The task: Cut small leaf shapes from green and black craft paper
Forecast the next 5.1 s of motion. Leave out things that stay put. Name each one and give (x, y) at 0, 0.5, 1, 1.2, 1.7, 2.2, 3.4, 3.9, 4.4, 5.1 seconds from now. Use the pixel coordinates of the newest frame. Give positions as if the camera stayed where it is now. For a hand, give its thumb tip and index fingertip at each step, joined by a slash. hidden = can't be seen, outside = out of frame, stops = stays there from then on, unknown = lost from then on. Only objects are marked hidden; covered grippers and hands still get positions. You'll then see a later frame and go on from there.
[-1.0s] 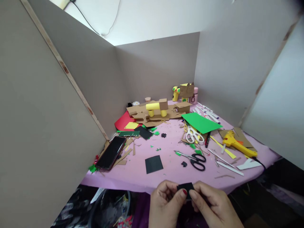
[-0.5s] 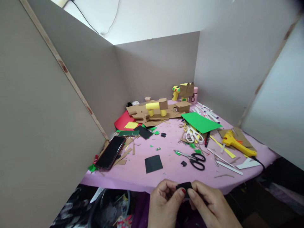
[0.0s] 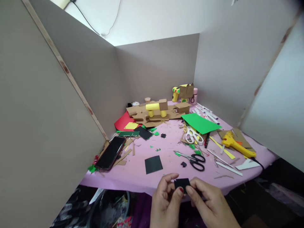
small folded black paper piece: (182, 185) (182, 189) (183, 188) (183, 192) (186, 193) (186, 191) (187, 192) (186, 193) (184, 190) (179, 187)
left hand: (182, 187)/(177, 176) (177, 182)/(174, 177) (180, 184)/(178, 198) (179, 185)/(178, 200) (184, 204)/(194, 202) (186, 193)/(186, 197) (187, 194)/(182, 192) (186, 192)/(187, 199) (182, 188)/(183, 196) (176, 185)/(179, 193)
right hand: (188, 188)/(193, 202) (183, 187)/(193, 204) (182, 189)/(187, 203) (182, 190)/(189, 205) (185, 189)/(191, 198) (190, 193)/(192, 204) (191, 194)/(194, 209) (188, 192)/(190, 205) (186, 188)/(188, 202) (183, 184)/(192, 200)

